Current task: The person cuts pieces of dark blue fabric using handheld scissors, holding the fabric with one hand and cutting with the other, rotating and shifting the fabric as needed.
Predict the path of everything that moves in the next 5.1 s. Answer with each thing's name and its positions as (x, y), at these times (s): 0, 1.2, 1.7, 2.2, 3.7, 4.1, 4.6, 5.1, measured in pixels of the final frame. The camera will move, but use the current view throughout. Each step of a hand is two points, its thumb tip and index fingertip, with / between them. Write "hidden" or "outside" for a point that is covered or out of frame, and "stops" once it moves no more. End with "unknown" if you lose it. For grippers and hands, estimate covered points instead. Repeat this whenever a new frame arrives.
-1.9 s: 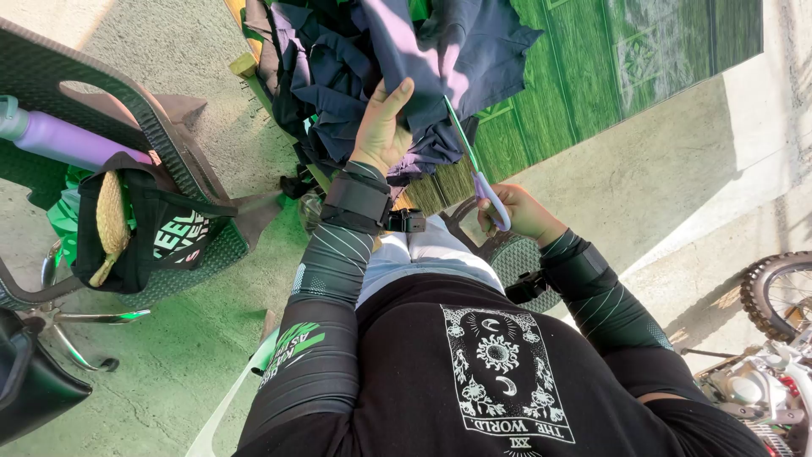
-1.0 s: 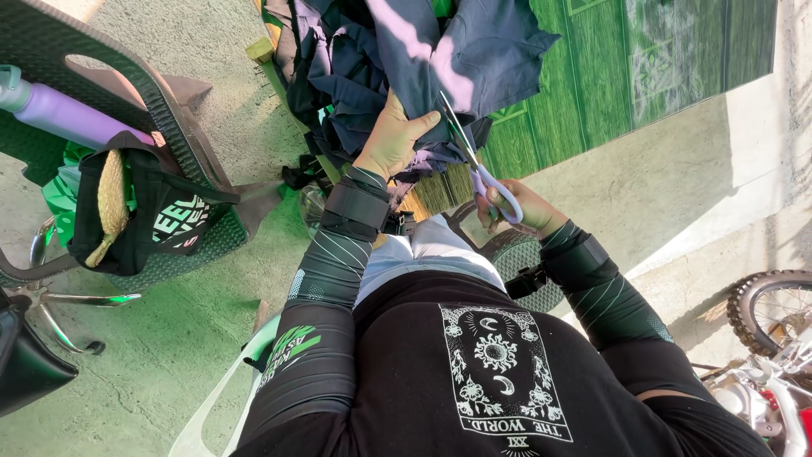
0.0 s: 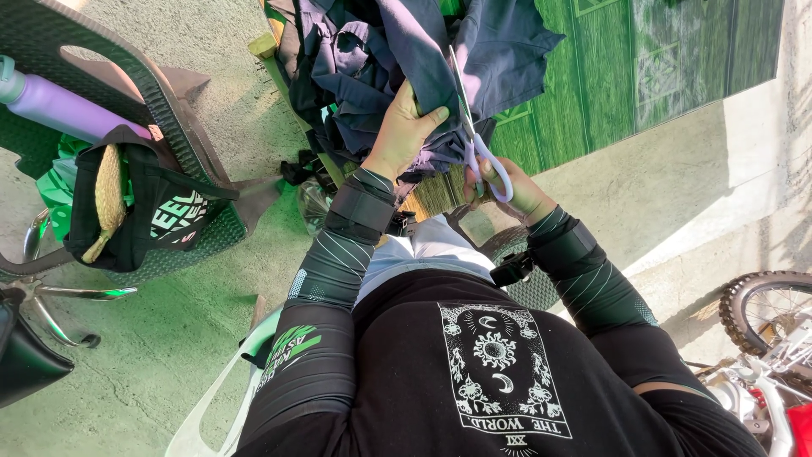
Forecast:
lavender-handled scissors: (472, 132) (476, 134) (476, 166) (490, 169) (493, 139) (494, 156) (488, 159) (498, 179)
piece of dark blue fabric: (457, 57) (460, 58) (426, 61) (447, 51) (457, 48) (444, 35) (439, 21) (451, 50)
left hand: (448, 112)/(438, 66) (421, 76)/(435, 69) (406, 57)/(434, 41) (432, 56)/(462, 49) (473, 141)/(489, 84) (444, 47)/(460, 43) (416, 45)/(456, 37) (459, 92)/(482, 57)
right hand: (487, 163)/(470, 178) (483, 169)/(482, 189) (483, 210)/(488, 216) (493, 210)/(498, 217) (501, 186)/(489, 198) (498, 202)/(492, 215) (493, 202)/(488, 210) (504, 228)/(498, 221)

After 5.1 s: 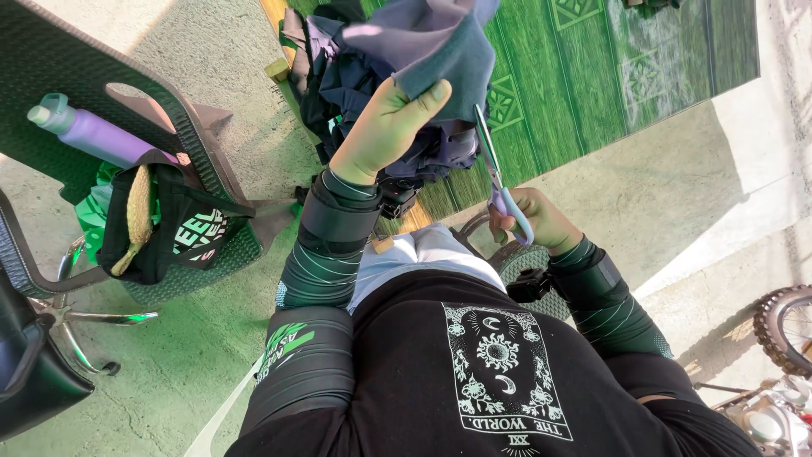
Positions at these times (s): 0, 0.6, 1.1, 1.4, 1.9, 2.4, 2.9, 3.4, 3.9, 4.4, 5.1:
lavender-handled scissors: (496, 180) (497, 180) (480, 185) (476, 189) (472, 174) (471, 165) (470, 155) (466, 171) (466, 163) (462, 165) (458, 150)
piece of dark blue fabric: (438, 57) (453, 98) (434, 110) (435, 121) (425, 105) (425, 98) (431, 92) (399, 59) (401, 71) (381, 69) (402, 78)
left hand: (447, 92)/(466, 63) (480, 162)/(472, 100) (451, 165)/(452, 105) (443, 178)/(455, 119) (430, 164)/(439, 112) (434, 172)/(454, 103) (441, 171)/(440, 123) (363, 46)/(381, 13) (399, 94)/(423, 64) (423, 141)/(412, 105) (377, 114)/(394, 55)
right hand: (504, 225)/(500, 222) (496, 236)/(495, 219) (489, 245)/(471, 223) (482, 250)/(466, 225) (468, 232)/(466, 221) (478, 227)/(461, 210) (465, 207)/(455, 201) (462, 215)/(470, 217) (461, 204)/(462, 203) (460, 218)/(455, 204) (455, 201)/(458, 204)

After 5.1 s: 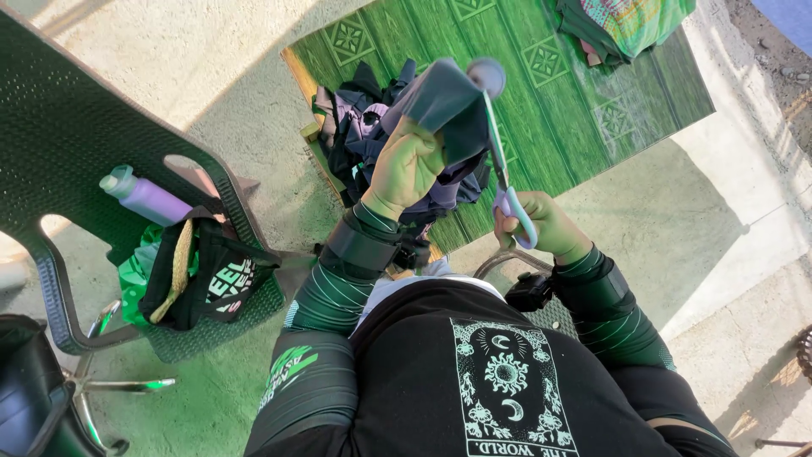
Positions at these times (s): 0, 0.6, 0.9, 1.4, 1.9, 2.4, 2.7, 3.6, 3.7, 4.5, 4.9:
lavender-handled scissors: (501, 175) (498, 197) (498, 192) (497, 173) (494, 166) (501, 187) (490, 195) (493, 197) (489, 195) (490, 187) (488, 174)
piece of dark blue fabric: (449, 108) (428, 114) (444, 104) (457, 106) (449, 107) (437, 110) (421, 95) (430, 123) (454, 137) (420, 94) (452, 108)
left hand: (429, 139)/(439, 92) (434, 127)/(441, 101) (437, 122)/(444, 83) (461, 135)/(467, 108) (469, 145)/(469, 113) (438, 120)/(429, 95) (405, 85)/(451, 110) (404, 104)/(450, 121) (423, 113)/(467, 122) (458, 148)/(454, 115) (469, 161)/(465, 127)
right hand: (504, 223)/(505, 229) (504, 236)/(508, 240) (503, 231)/(506, 236) (519, 224)/(493, 222) (512, 218)/(494, 217) (512, 234)/(511, 235) (504, 240)/(510, 243) (505, 237)/(508, 238) (502, 237)/(505, 238) (510, 234)/(498, 229) (519, 224)/(484, 223)

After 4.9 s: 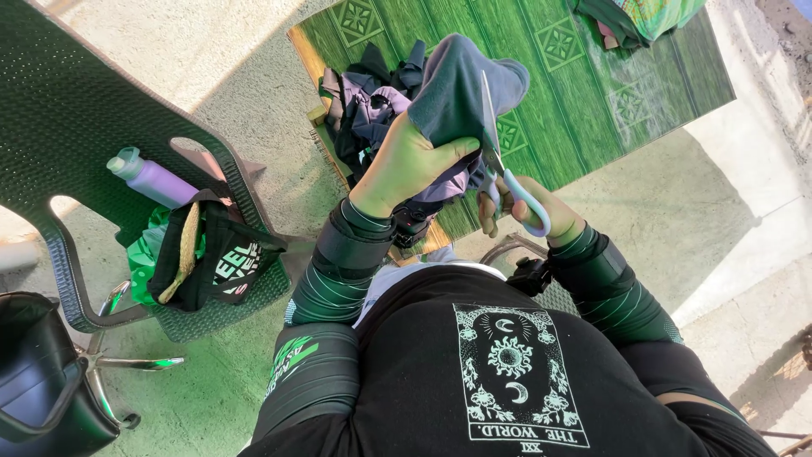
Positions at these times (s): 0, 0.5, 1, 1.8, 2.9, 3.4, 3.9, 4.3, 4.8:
piece of dark blue fabric: (459, 91) (445, 93) (447, 99) (413, 86) (416, 78) (412, 76) (420, 83) (414, 78) (412, 79)
left hand: (475, 147)/(472, 112) (476, 152)/(475, 116) (476, 143)/(467, 119) (415, 93)/(430, 89) (433, 102)/(445, 93) (452, 122)/(438, 90) (468, 138)/(465, 101) (461, 120)/(456, 108) (449, 113)/(450, 82)
right hand: (525, 213)/(490, 212) (506, 215)/(500, 215) (515, 215)/(497, 214) (501, 214)/(507, 218) (493, 206)/(498, 211) (510, 211)/(498, 209) (499, 200)/(490, 205) (511, 198)/(489, 203) (489, 201)/(490, 210)

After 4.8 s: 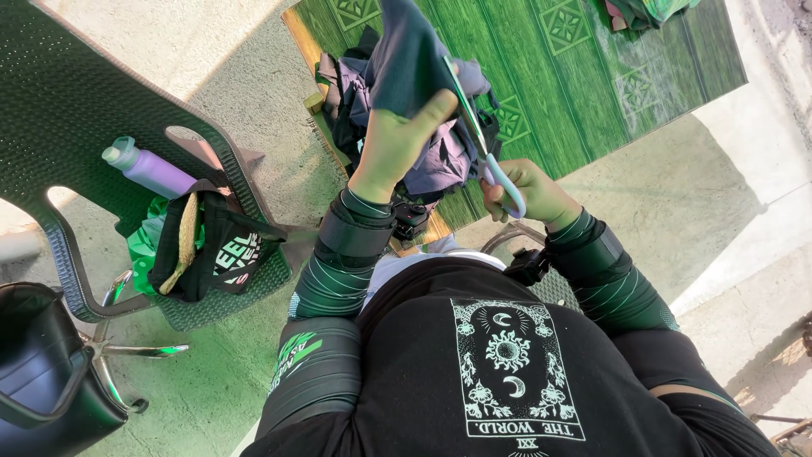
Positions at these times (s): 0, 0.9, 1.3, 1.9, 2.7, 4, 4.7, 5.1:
piece of dark blue fabric: (411, 63) (401, 66) (393, 60) (416, 76) (433, 106) (424, 97) (437, 110) (433, 100)
left hand: (449, 101)/(450, 67) (373, 67)/(397, 80) (390, 79)/(412, 61) (412, 87)/(420, 67) (383, 62)/(441, 72) (416, 120)/(429, 80) (434, 137)/(440, 93) (434, 133)/(440, 96)
right hand: (491, 191)/(491, 200) (499, 196)/(481, 207) (498, 179)/(476, 183) (501, 204)/(485, 202) (495, 204)/(482, 200) (505, 207)/(479, 204) (515, 209)/(488, 213) (515, 206)/(485, 209)

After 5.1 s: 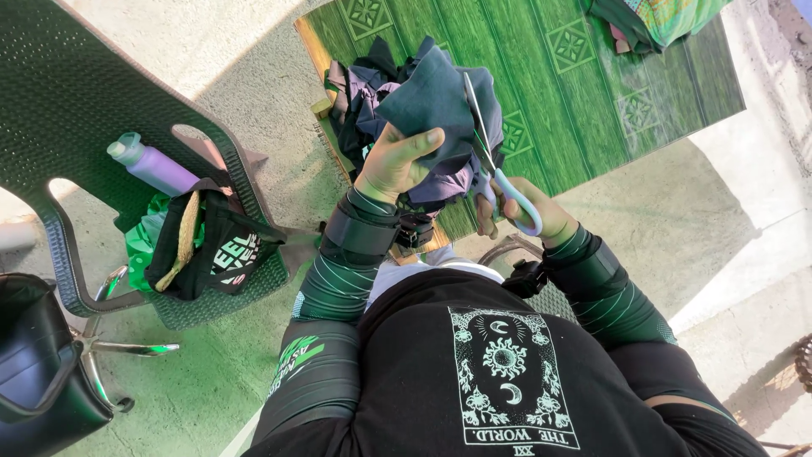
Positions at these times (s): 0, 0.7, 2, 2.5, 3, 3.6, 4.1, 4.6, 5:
lavender-handled scissors: (486, 159) (500, 139) (586, 35) (556, 67) (562, 127) (507, 167) (547, 167) (505, 166) (502, 154)
piece of dark blue fabric: (438, 104) (453, 112) (484, 80) (458, 100) (477, 86) (493, 82) (485, 84) (493, 81) (477, 60)
left hand: (438, 136)/(445, 100) (457, 144)/(472, 111) (469, 125)/(441, 82) (451, 92)/(486, 85) (491, 123)/(505, 93) (486, 97)/(504, 77) (480, 90)/(495, 72) (509, 103)/(511, 81) (493, 76)/(489, 59)
right hand: (516, 210)/(486, 213) (531, 195)/(479, 170) (511, 93)/(534, 72) (499, 131)/(513, 110) (530, 181)/(520, 144) (498, 216)/(485, 168) (486, 227)/(480, 161) (487, 213)/(480, 181) (483, 203)/(482, 171)

